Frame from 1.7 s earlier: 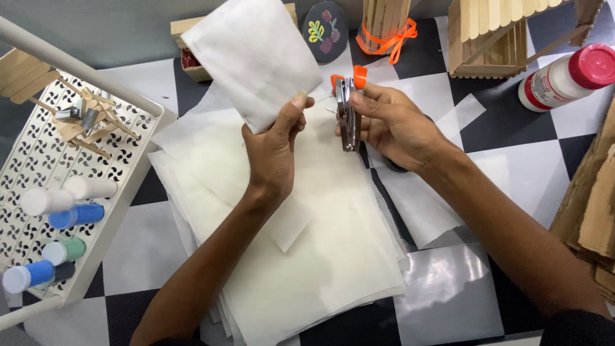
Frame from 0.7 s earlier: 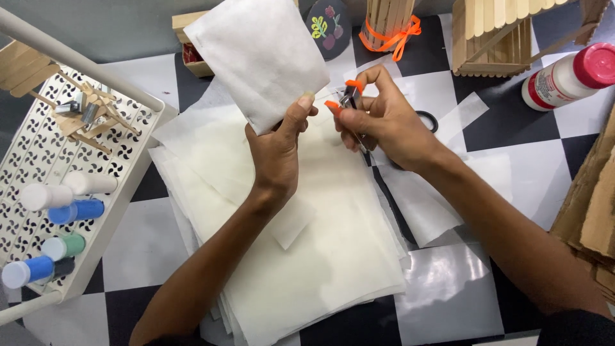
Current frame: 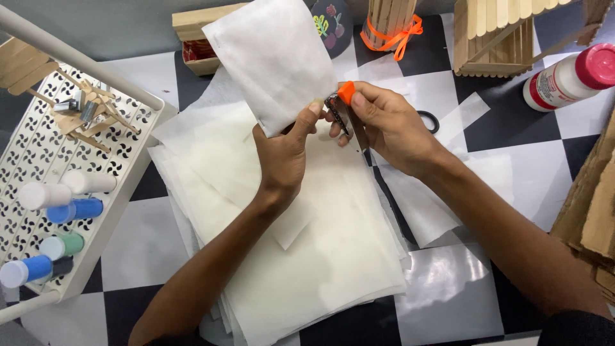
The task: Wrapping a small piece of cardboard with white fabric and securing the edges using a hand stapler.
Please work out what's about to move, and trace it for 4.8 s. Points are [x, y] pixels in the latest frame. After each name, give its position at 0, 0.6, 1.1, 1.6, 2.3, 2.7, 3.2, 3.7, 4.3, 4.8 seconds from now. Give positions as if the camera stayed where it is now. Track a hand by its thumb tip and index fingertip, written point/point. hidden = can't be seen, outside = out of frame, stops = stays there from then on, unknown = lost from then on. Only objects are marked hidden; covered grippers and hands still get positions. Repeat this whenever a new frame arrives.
cardboard square wrapped in white fabric: [270, 62] [281, 64] [288, 64] [285, 65] [294, 67] [297, 69] [285, 63] [309, 60] [337, 35] [333, 38]
small metal stapler with orange tips: [349, 113] [354, 115] [357, 118] [358, 119] [363, 123] [364, 126] [366, 116] [389, 102] [407, 88] [407, 88]
left hand: [320, 105]/[316, 104] [327, 108]/[322, 105] [330, 113]/[323, 109] [329, 112]/[326, 110] [334, 118]/[328, 119] [336, 121]/[328, 124] [334, 109]/[329, 113] [335, 114]/[334, 125] [318, 100]/[315, 91] [318, 98]/[309, 104]
right hand: [353, 92]/[327, 93] [352, 90]/[331, 97] [352, 94]/[335, 102] [350, 95]/[331, 102] [352, 102]/[339, 105] [352, 102]/[341, 103] [373, 91]/[343, 84] [362, 95]/[373, 72] [383, 73]/[394, 57] [383, 76]/[396, 63]

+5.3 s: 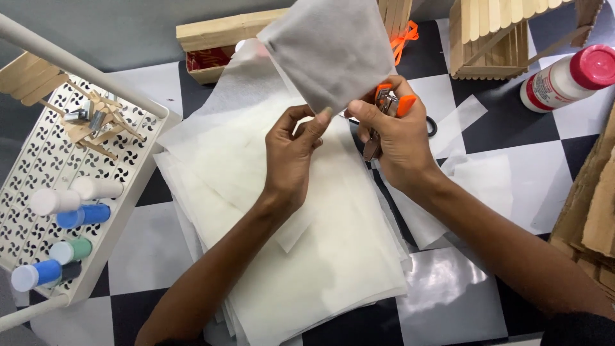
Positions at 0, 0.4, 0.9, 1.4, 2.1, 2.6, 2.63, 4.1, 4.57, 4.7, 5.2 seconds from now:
cardboard square wrapped in white fabric: [329, 53] [317, 62] [292, 72] [295, 85] [301, 103] [317, 167] [319, 167] [324, 170] [325, 149] [327, 148] [329, 144]
small metal stapler with orange tips: [383, 115] [385, 110] [377, 118] [377, 119] [382, 107] [365, 127] [365, 127] [372, 124] [372, 133] [373, 131] [374, 128]
left hand: [326, 116]/[321, 111] [333, 116]/[324, 110] [330, 114]/[321, 114] [338, 121]/[329, 118] [258, 78]/[220, 50] [323, 138]/[327, 125] [322, 139]/[325, 126] [327, 139]/[332, 127] [328, 131]/[334, 126] [331, 130]/[334, 126] [331, 124]/[336, 119]
right hand: [349, 108]/[367, 87] [351, 103]/[368, 84] [339, 118]/[354, 100] [341, 119]/[357, 101] [357, 116]/[359, 105] [348, 138]/[337, 123] [347, 137]/[337, 123] [343, 134]/[339, 124] [342, 132]/[337, 122] [345, 129]/[339, 121] [352, 122]/[342, 111]

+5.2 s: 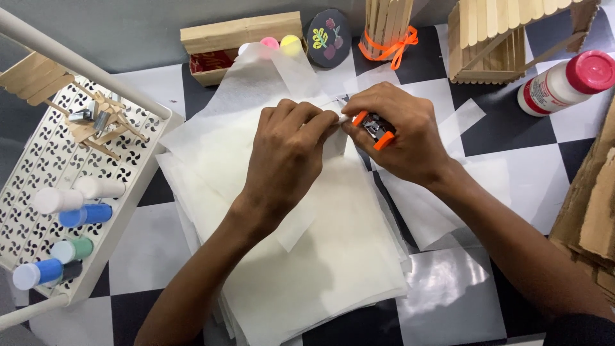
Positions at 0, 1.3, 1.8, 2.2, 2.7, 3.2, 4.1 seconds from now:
cardboard square wrapped in white fabric: [330, 144] [295, 92] [289, 93] [287, 87] [300, 81] [308, 66] [289, 55]
small metal stapler with orange tips: [374, 129] [381, 126] [381, 125] [377, 126] [376, 124] [382, 122] [349, 135]
left hand: [332, 125]/[337, 120] [345, 127]/[351, 128] [338, 125]/[342, 123] [332, 123]/[333, 123] [340, 122]/[337, 124] [338, 118]/[335, 118] [325, 110]/[319, 104]
right hand: [353, 123]/[343, 112] [351, 116]/[369, 99] [346, 118]/[366, 103] [344, 114]/[358, 103] [341, 120]/[354, 104] [345, 117]/[367, 96] [351, 108]/[322, 98]

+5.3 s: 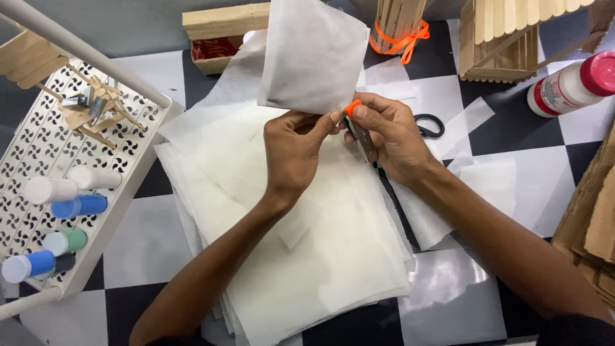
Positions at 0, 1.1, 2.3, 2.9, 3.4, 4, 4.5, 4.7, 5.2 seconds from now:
cardboard square wrapped in white fabric: [312, 58] [312, 67] [298, 86] [283, 76] [304, 76] [325, 57] [336, 55] stops
small metal stapler with orange tips: [360, 132] [361, 134] [359, 143] [357, 134] [386, 112] [391, 109] [396, 110] [392, 113] [392, 114]
left hand: [341, 113]/[333, 108] [341, 112]/[341, 117] [343, 108]/[330, 100] [328, 95]/[314, 86] [342, 110]/[320, 96] [350, 111]/[333, 99] [355, 119]/[337, 100] [354, 118]/[338, 101] [353, 120]/[343, 105]
right hand: [353, 107]/[346, 108] [350, 107]/[343, 108] [347, 119]/[340, 118] [362, 105]/[339, 103] [356, 105]/[377, 80] [355, 110]/[380, 82] [357, 108]/[385, 84] [355, 110]/[381, 86] [356, 113]/[382, 89]

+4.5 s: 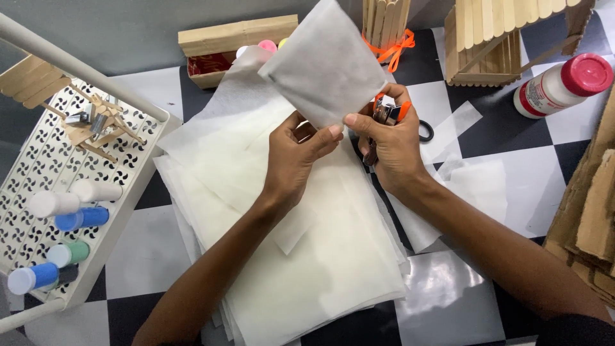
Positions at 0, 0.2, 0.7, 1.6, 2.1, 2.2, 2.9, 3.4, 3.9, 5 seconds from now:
cardboard square wrapped in white fabric: [324, 67] [321, 66] [323, 66] [319, 56] [321, 57] [322, 56] [324, 59] [327, 61] [328, 65] [321, 118]
small metal stapler with orange tips: [384, 117] [380, 120] [381, 122] [349, 138] [353, 137] [353, 137] [354, 138] [356, 141] [359, 142] [388, 123]
left hand: [344, 127]/[328, 110] [343, 127]/[328, 111] [342, 129]/[333, 115] [330, 117]/[316, 90] [329, 119]/[315, 94] [328, 119]/[314, 94] [327, 120]/[317, 96] [331, 123]/[321, 99] [335, 125]/[325, 103] [275, 126]/[292, 115]
right hand: [346, 117]/[373, 93] [344, 119]/[369, 95] [346, 121]/[370, 98] [350, 103]/[333, 119] [356, 98]/[337, 119] [358, 98]/[337, 119] [354, 100]/[340, 119] [354, 103]/[342, 121] [356, 104]/[346, 121] [373, 98]/[380, 85]

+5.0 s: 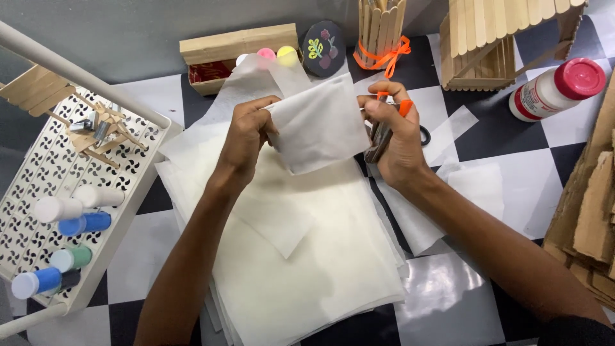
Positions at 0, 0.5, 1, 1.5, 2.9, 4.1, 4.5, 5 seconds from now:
cardboard square wrapped in white fabric: [318, 123] [309, 132] [326, 79] [294, 65] [323, 115] [330, 160] stops
small metal stapler with orange tips: [383, 128] [369, 133] [384, 129] [359, 118] [369, 158] stops
left hand: [273, 131]/[290, 121] [270, 121]/[292, 93] [308, 99]/[280, 83] [306, 105]/[294, 92] [313, 112]/[306, 78] [311, 122]/[319, 107] [319, 130]/[332, 110] [315, 128]/[328, 111]
right hand: [369, 104]/[376, 91] [343, 127]/[350, 103] [359, 106]/[376, 88] [352, 126]/[344, 99] [368, 95]/[366, 91] [356, 115]/[351, 105] [353, 122]/[345, 113] [361, 118]/[347, 111]

